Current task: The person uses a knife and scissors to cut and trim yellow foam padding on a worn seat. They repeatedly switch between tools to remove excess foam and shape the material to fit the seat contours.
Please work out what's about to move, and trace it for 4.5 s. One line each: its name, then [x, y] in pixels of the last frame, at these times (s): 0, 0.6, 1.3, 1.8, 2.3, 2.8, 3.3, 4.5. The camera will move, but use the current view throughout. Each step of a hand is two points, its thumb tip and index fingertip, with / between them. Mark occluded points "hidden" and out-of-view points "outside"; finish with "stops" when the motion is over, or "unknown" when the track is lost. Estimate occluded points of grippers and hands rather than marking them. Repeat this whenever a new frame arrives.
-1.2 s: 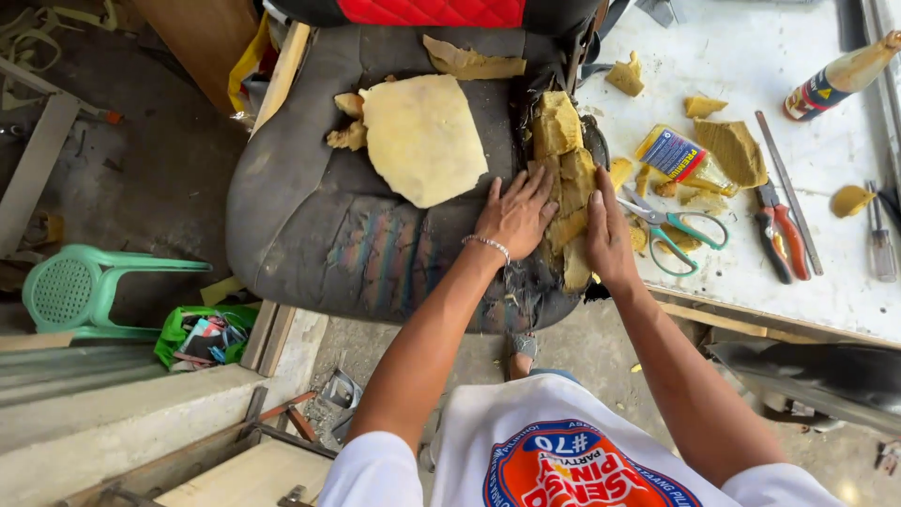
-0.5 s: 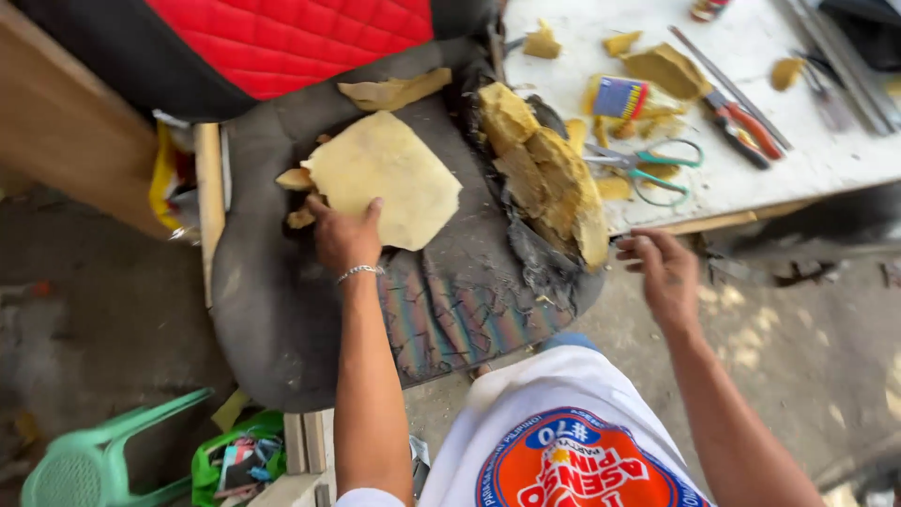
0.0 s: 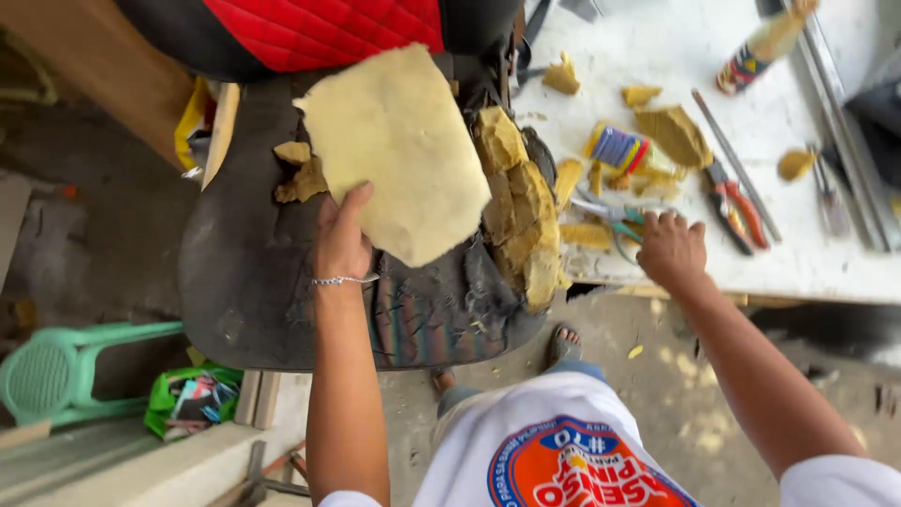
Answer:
large pale yellow foam sheet: [397, 152] [412, 214] [351, 196] [343, 231] [543, 237] [661, 150] [573, 183] [532, 185]
green-handled scissors: [622, 217] [648, 202] [537, 358] [475, 400] [714, 204] [823, 145] [687, 191] [616, 185]
left hand: [372, 175]/[356, 174] [352, 246]/[378, 241] [335, 245]/[315, 239] [324, 273]/[298, 264] [490, 283]/[494, 237] [488, 198]/[491, 189] [459, 213]/[456, 215] [491, 211]/[474, 176]
right hand: [639, 244]/[646, 215] [636, 215]/[679, 216] [530, 389]/[524, 386] [466, 426]/[464, 419] [622, 250]/[667, 217] [737, 165]/[764, 187] [618, 202]/[634, 207] [564, 198]/[585, 205]

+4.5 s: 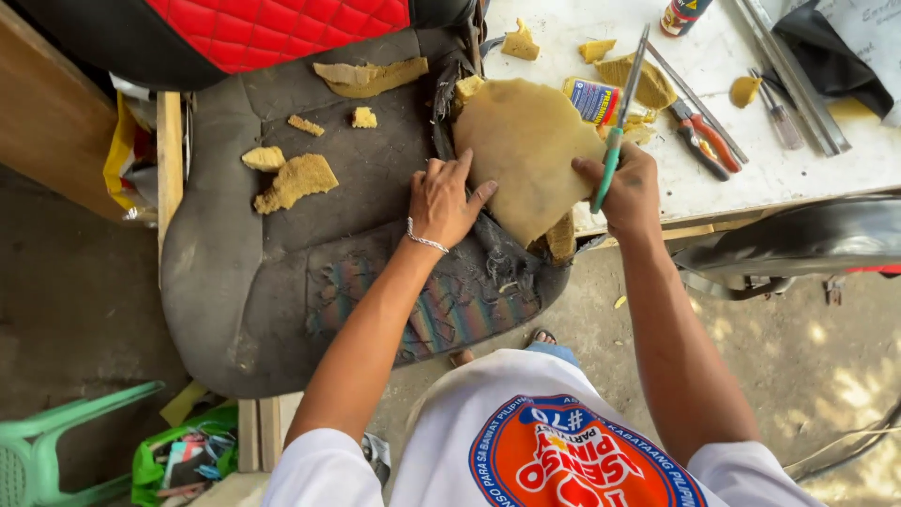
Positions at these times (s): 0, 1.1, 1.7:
large pale yellow foam sheet: [527, 152] [354, 170] [292, 203]
green-handled scissors: [617, 132] [566, 244] [468, 290]
left hand: [493, 185]/[466, 155] [353, 215]/[331, 218] [302, 241]/[279, 240]
right hand: [568, 155]/[588, 160] [568, 270]/[560, 246] [451, 305]/[467, 329]

